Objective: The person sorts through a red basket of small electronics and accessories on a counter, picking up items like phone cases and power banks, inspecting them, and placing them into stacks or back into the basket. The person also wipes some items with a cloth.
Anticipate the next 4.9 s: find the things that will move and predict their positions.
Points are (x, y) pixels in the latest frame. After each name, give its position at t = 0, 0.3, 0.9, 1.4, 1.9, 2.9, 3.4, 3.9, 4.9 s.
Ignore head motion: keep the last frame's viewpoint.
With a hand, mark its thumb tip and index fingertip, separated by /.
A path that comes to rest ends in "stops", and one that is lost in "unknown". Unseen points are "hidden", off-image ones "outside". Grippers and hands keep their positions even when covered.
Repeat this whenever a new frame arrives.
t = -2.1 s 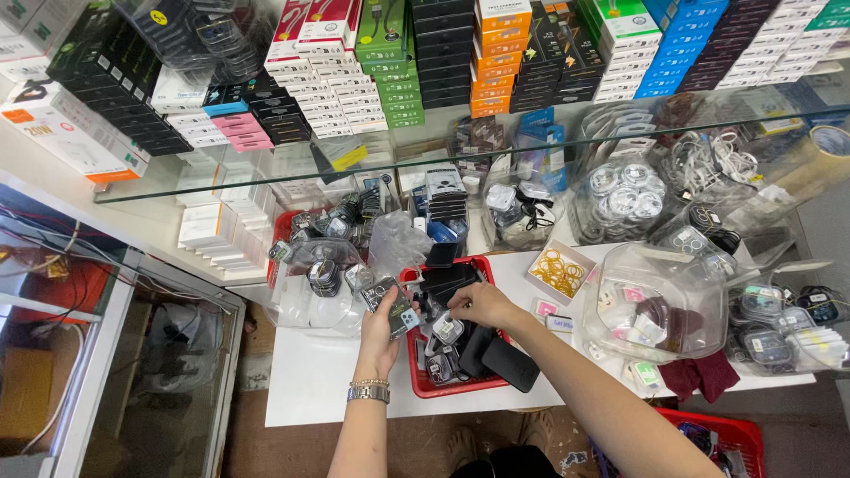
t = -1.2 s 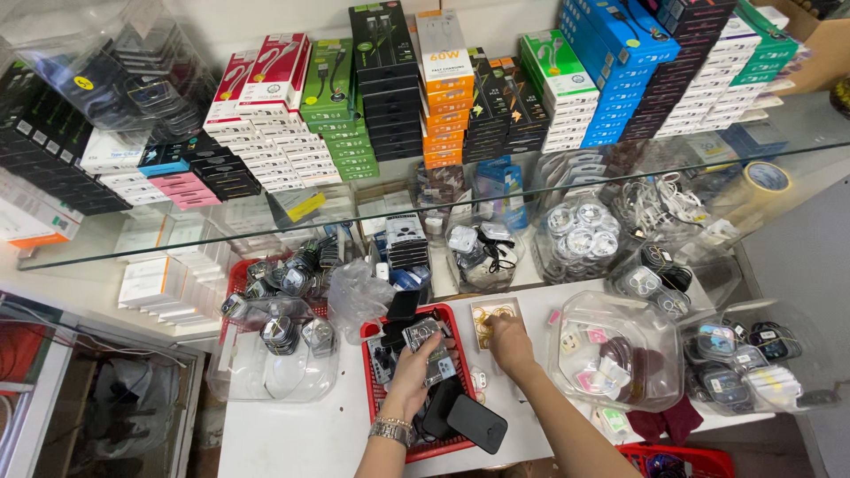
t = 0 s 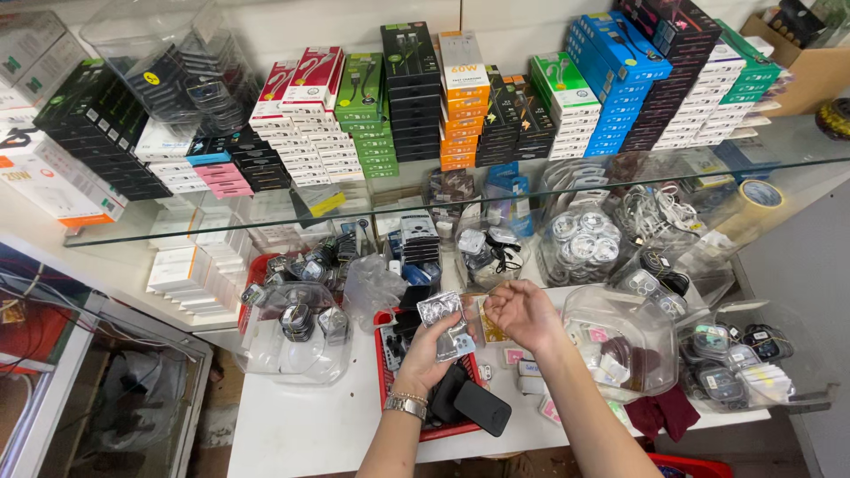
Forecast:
bundle of silver lens protector packets: (446, 325) (463, 328) (468, 320) (459, 314) (456, 294) (653, 252) (643, 258) (655, 263) (669, 269)
large empty clear plastic tub: (619, 341) (619, 341) (619, 341) (619, 341) (619, 341) (597, 272) (597, 281) (598, 290) (617, 311)
left hand: (456, 314)/(466, 306) (465, 341)/(449, 304) (472, 309)/(480, 306) (446, 317)/(452, 313) (408, 314)/(423, 312) (568, 286)/(559, 247) (566, 294)/(555, 261) (573, 308)/(557, 271) (589, 305)/(576, 288)
right hand: (508, 282)/(503, 285) (463, 298)/(453, 305) (489, 305)/(481, 300) (470, 311)/(463, 305) (462, 294)/(454, 289) (657, 254)/(646, 248) (647, 256)/(634, 250) (658, 265)/(645, 262) (670, 262)/(668, 254)

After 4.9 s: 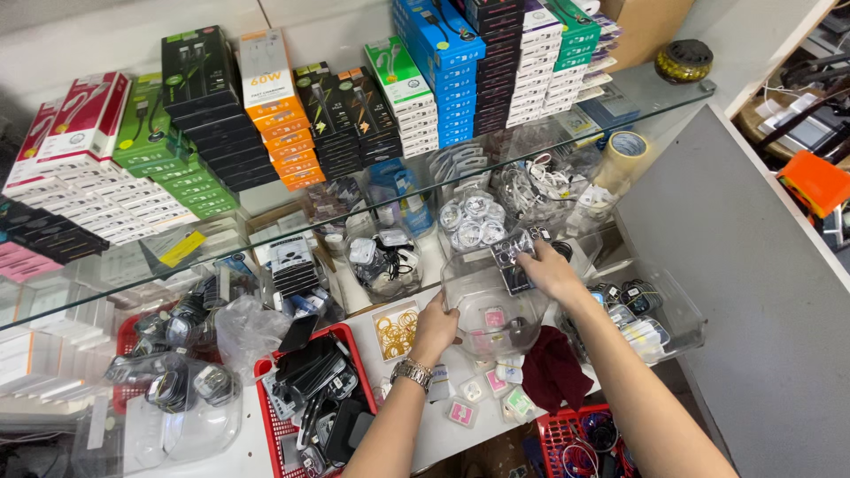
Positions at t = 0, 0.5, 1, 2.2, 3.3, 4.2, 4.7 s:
bundle of silver lens protector packets: (517, 262) (351, 306) (219, 470) outside stops
white lens protector case: hidden hidden hidden hidden (286, 328) (282, 341) (255, 365)
white lens protector case: hidden hidden hidden hidden hidden (244, 398) (212, 426)
left hand: (455, 313)/(446, 294) (355, 313)/(355, 305) outside/(213, 476) (281, 391)/(281, 387) (307, 377)/(295, 354) (202, 382)/(261, 355) (163, 406)/(234, 375)
right hand: (519, 253)/(520, 242) (362, 304)/(361, 293) (238, 448)/(244, 429) (323, 361)/(318, 344) (325, 316)/(317, 317) (314, 347)/(314, 319) (293, 363)/(289, 355)

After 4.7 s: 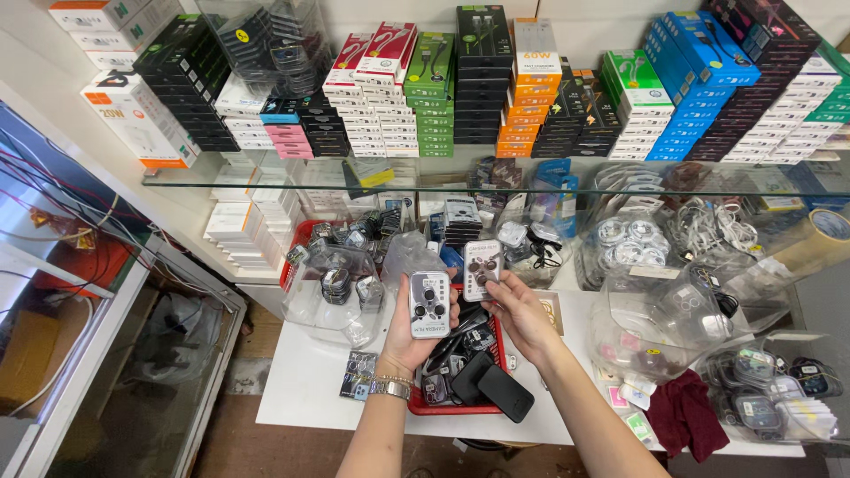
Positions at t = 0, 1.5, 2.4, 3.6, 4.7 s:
white lens protector case: (482, 270) (528, 368) stops
stack of white lens protector cases: hidden hidden hidden (438, 294) (416, 332)
left hand: (404, 273)/(455, 273) (473, 315)/(471, 306) (466, 330)/(455, 303) (421, 292)/(447, 287) (412, 303)/(422, 307)
right hand: (493, 285)/(487, 278) (532, 372)/(537, 358) (494, 319)/(498, 313) (498, 289)/(495, 277) (478, 324)/(462, 310)

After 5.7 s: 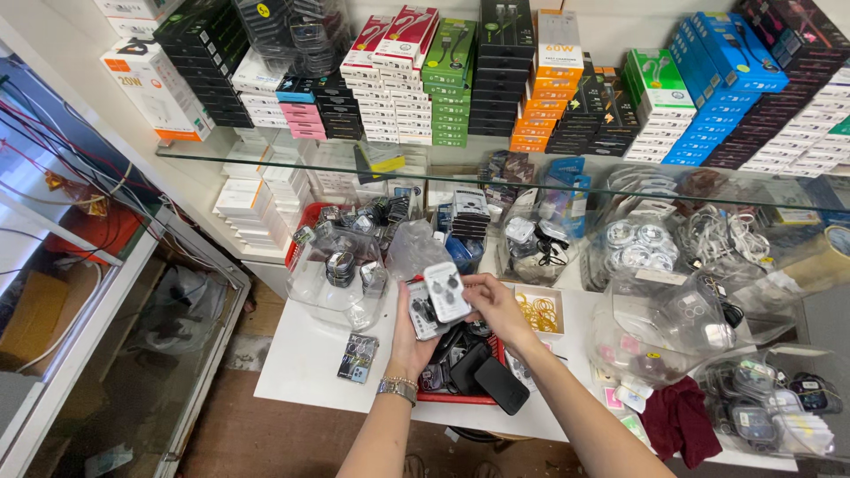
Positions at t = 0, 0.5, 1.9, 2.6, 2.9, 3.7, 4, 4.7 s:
stack of white lens protector cases: (433, 305) (392, 326) (466, 331) (460, 300) (469, 299) (463, 317) (459, 322) (389, 329)
left hand: (401, 287)/(432, 283) (391, 310)/(401, 301) (469, 321)/(454, 306) (451, 293)/(465, 290) (463, 293)/(472, 292) (468, 328)/(445, 289) (466, 343)/(436, 286) (387, 324)/(369, 306)
right hand: (466, 293)/(461, 284) (472, 340)/(451, 326) (459, 365)/(455, 287) (522, 313)/(525, 307) (524, 296)/(530, 293) (496, 274)/(472, 288) (461, 281)/(450, 280) (396, 319)/(394, 313)

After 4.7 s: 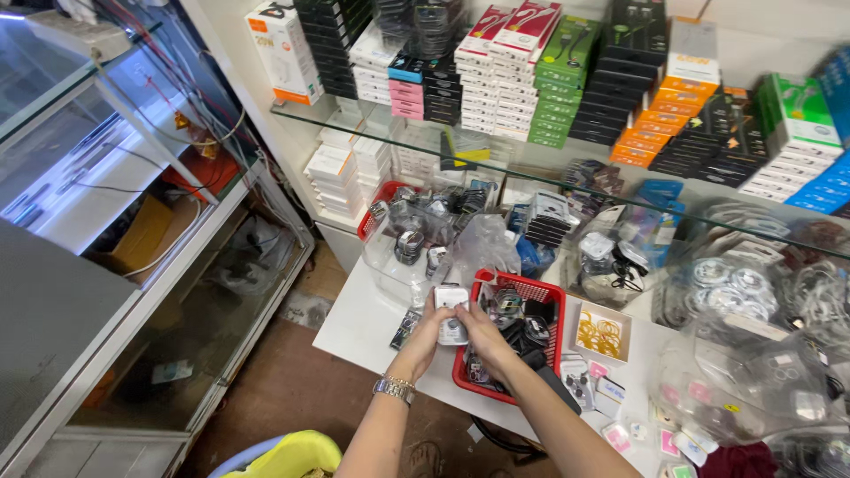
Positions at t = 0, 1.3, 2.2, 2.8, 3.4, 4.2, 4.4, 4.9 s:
stack of white lens protector cases: (452, 315) (387, 328) stops
stack of clear lens protector cases: hidden hidden (507, 328) (497, 334) (485, 328) (492, 333) (480, 321) (451, 314)
flat black rounded case: (558, 390) (546, 399) (544, 379) (544, 379) (548, 313) hidden hidden hidden
left hand: (452, 309)/(435, 288) (519, 347)/(515, 342) (491, 290)/(528, 304) (493, 298)/(515, 300) (483, 297)/(499, 303) (477, 290)/(509, 300) (469, 285)/(489, 294) (447, 286)/(457, 286)
right hand: (459, 307)/(456, 301) (525, 403)/(547, 355) (563, 309)/(558, 290) (545, 345)/(543, 328) (550, 322)/(554, 305) (486, 378)/(491, 282) (472, 348)/(490, 267) (508, 350)/(507, 337)

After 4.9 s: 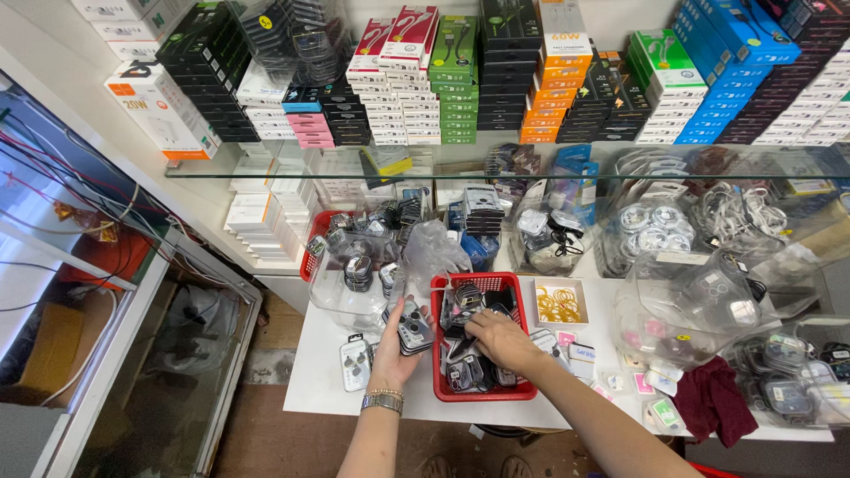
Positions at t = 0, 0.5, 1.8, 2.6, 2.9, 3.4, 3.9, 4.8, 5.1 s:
stack of clear lens protector cases: (412, 328) (456, 323) (491, 289) (513, 291) (510, 298) (494, 299) (475, 308) (364, 356) (347, 355)
left hand: (400, 302)/(410, 298) (433, 301)/(454, 293) (492, 291)/(488, 285) (510, 290)/(514, 283) (498, 298)/(512, 294) (491, 299)/(498, 286) (481, 312)/(467, 290) (355, 342)/(342, 346) (364, 333)/(340, 323)
right hand: (476, 344)/(471, 332) (466, 320)/(465, 289) (539, 295)/(544, 292) (549, 290)/(557, 287) (534, 288)/(531, 268) (553, 246)/(524, 266) (498, 288)/(490, 300) (390, 330)/(386, 334) (455, 293)/(447, 293)

